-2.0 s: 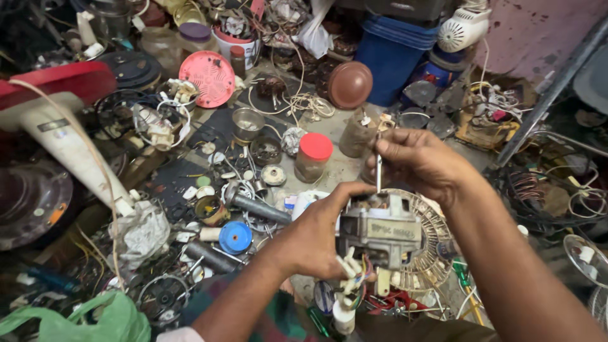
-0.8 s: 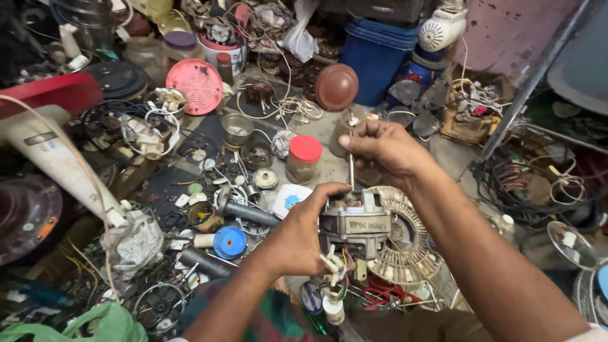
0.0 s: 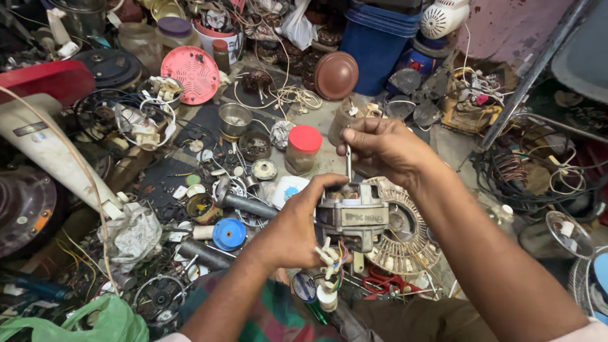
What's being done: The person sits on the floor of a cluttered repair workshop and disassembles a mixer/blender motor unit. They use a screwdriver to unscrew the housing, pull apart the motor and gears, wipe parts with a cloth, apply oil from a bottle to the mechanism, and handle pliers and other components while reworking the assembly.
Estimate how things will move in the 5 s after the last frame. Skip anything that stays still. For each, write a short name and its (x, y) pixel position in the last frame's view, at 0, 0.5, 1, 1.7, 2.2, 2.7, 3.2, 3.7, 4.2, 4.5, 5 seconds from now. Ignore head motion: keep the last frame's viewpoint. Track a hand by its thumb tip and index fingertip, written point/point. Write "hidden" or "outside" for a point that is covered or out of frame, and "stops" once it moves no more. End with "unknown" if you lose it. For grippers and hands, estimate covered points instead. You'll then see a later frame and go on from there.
metal motor stator with copper windings: (354, 219) (353, 219) (355, 210) (348, 204) (368, 217) (317, 187) (308, 188) (309, 192) (304, 209) (300, 220) (310, 227)
metal motor end cover: (351, 197) (351, 196) (353, 189) (345, 183) (353, 200) (298, 176) (288, 180) (289, 184) (284, 202) (278, 212) (290, 217)
rotor with long steel shaft: (349, 169) (349, 169) (351, 160) (343, 156) (339, 169) (269, 165) (255, 171) (256, 176) (252, 189) (249, 200) (264, 201)
left hand: (350, 258)/(347, 179) (349, 258)/(344, 180) (352, 250)/(347, 174) (349, 247)/(339, 169) (377, 253)/(338, 184) (350, 212)/(285, 179) (343, 212)/(274, 183) (340, 218)/(275, 186) (335, 233)/(268, 198) (333, 243)/(264, 209) (328, 248)/(273, 212)
right hand: (348, 132)/(347, 134) (347, 134)/(343, 137) (349, 120)/(345, 123) (344, 119)/(332, 124) (339, 138)/(332, 137) (362, 220)/(357, 183) (350, 210)/(350, 200) (348, 201)/(339, 214) (354, 227)/(359, 201) (331, 256)/(348, 209) (240, 176)/(231, 163)

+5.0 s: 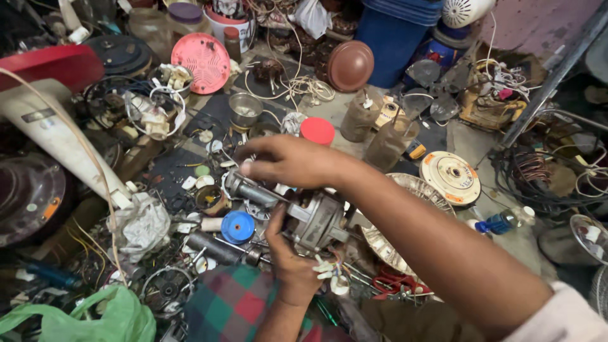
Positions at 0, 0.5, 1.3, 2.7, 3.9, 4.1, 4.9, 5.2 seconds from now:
metal motor stator with copper windings: (320, 223) (328, 222) (334, 213) (368, 207) (383, 224) (385, 221) stops
metal motor end cover: (300, 212) (306, 209) (311, 199) (338, 167) (321, 155) (317, 159) (304, 148) (313, 115)
rotor with long steel shaft: (274, 195) (287, 194) (284, 184) (347, 191) (387, 197) (389, 191) stops
white plastic fan stand: hidden hidden hidden hidden (347, 202) (346, 204) (336, 201) (337, 186)
left hand: (338, 246)/(282, 207) (349, 246)/(290, 203) (350, 237)/(292, 198) (337, 156)/(312, 131) (287, 136)/(280, 137) (290, 140)/(278, 144) (295, 149)/(294, 130) (297, 123)/(292, 96)
right hand: (249, 169)/(241, 155) (256, 181)/(252, 179) (332, 219)/(336, 152) (368, 220)/(365, 181) (381, 230)/(391, 213) (383, 221)/(391, 204) (380, 218)/(388, 202) (382, 220)/(386, 208)

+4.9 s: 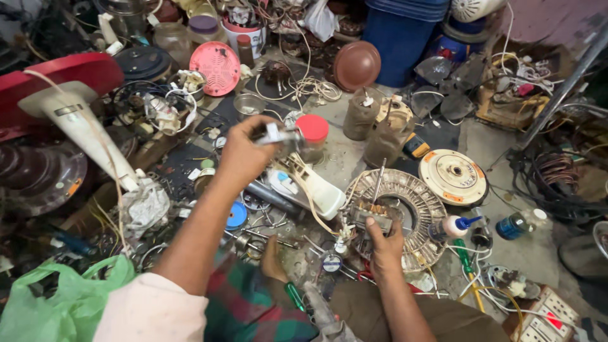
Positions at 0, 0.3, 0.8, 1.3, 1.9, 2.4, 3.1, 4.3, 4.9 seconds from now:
metal motor stator with copper windings: (374, 216) (375, 216) (375, 222) (391, 235) (382, 249) (387, 250) (381, 253) (373, 253) (398, 224)
metal motor end cover: (278, 139) (285, 108) (376, 154) (388, 133) (405, 166) stops
rotor with long steel shaft: (378, 186) (386, 188) (378, 191) (403, 204) (409, 211) (404, 222) (400, 238) (423, 233) (492, 229)
white plastic fan stand: (318, 192) (319, 177) (298, 178) (305, 183) (314, 195) stops
left hand: (282, 143)/(282, 125) (283, 117)/(277, 92) (360, 165)/(369, 136) (375, 147)/(373, 125) (367, 259)/(360, 220) (394, 276)/(372, 220) (381, 283)/(371, 223) (382, 283)/(360, 226) (413, 249)/(383, 211)
right hand: (368, 213)/(383, 199) (373, 216)/(384, 206) (369, 219)/(384, 207) (390, 232)/(400, 224) (396, 235)/(407, 230) (416, 256)/(409, 254) (415, 225)/(410, 226) (515, 212)/(499, 208) outside/(594, 221)

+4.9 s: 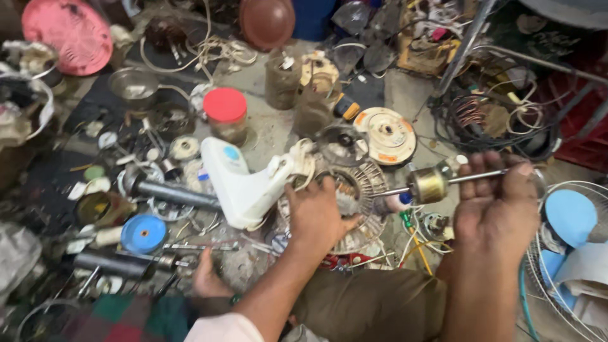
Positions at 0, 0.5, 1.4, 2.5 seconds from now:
metal motor stator with copper windings: (342, 198) (349, 186) stops
rotor with long steel shaft: (428, 185) (452, 183) (88, 172) (89, 167)
left hand: (361, 219)/(325, 186) (367, 208)/(342, 176) (64, 146)/(95, 156) (85, 144)/(109, 158)
right hand: (530, 171)/(512, 163) (490, 177)/(477, 175) (255, 239)/(248, 207) (256, 225)/(262, 218)

